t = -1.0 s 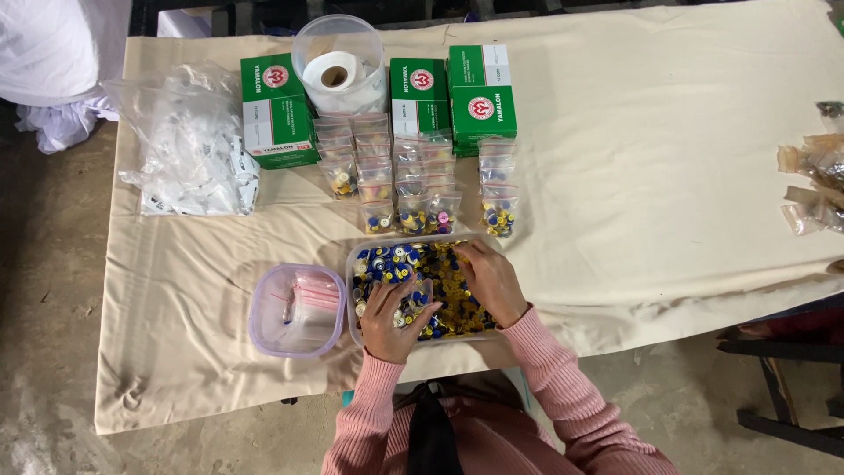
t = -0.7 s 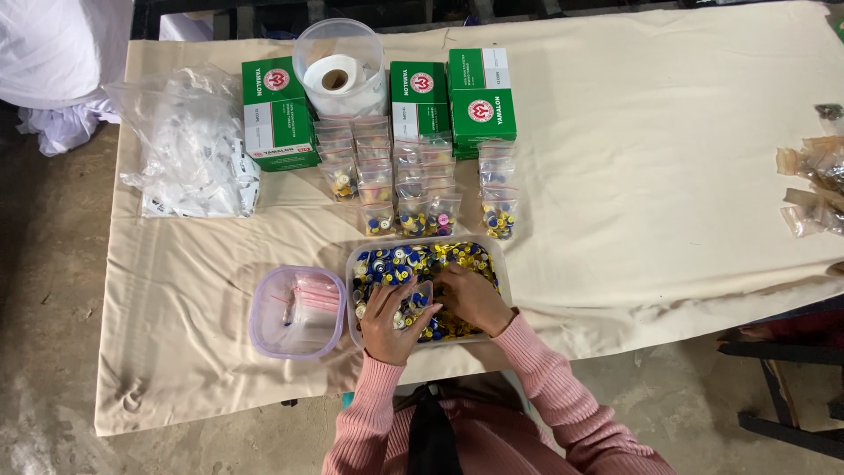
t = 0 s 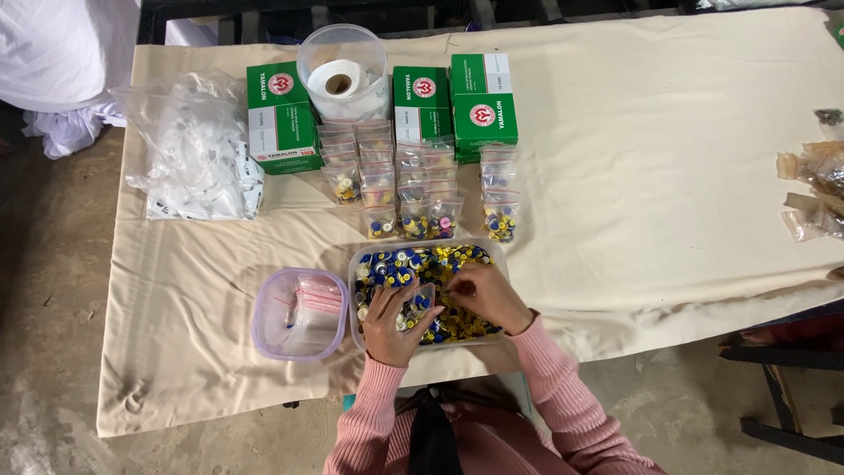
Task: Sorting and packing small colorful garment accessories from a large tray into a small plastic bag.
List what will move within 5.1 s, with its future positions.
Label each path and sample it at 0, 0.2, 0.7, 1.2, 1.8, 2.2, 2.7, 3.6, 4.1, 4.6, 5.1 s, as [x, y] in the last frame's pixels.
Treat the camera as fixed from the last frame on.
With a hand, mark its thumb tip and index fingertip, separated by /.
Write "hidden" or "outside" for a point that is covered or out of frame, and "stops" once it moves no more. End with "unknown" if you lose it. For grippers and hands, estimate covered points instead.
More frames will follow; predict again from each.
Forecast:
pinch of small gold buttons: [446, 290] [447, 284] [438, 296] [432, 297] [429, 295] [428, 295] hidden hidden hidden hidden hidden
right hand: [447, 292]/[448, 293] [456, 286]/[453, 282] [442, 295]/[440, 292] [435, 298]/[432, 293] [433, 293]/[429, 289] [434, 294]/[430, 289] [429, 286]/[427, 282] [429, 285]/[429, 278] [442, 330]/[452, 323] [442, 311]/[444, 313] [452, 299]/[448, 293]

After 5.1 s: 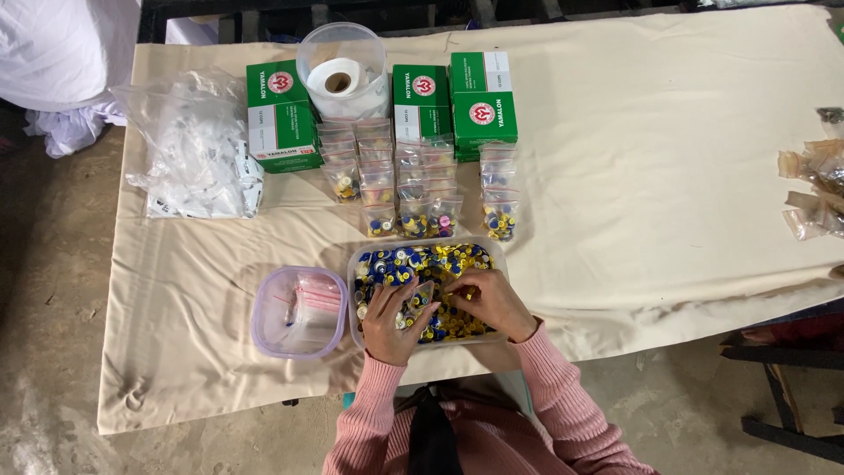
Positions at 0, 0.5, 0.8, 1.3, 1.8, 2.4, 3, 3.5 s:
pinch of small gold buttons: [446, 293] [432, 286] [431, 288] [427, 294] [423, 294] hidden hidden hidden
right hand: [450, 297]/[446, 291] [438, 286]/[432, 278] [435, 290]/[428, 282] [432, 292]/[425, 285] [424, 292]/[422, 288] [424, 292]/[425, 289] [463, 282]/[462, 281] [462, 305]/[461, 304]

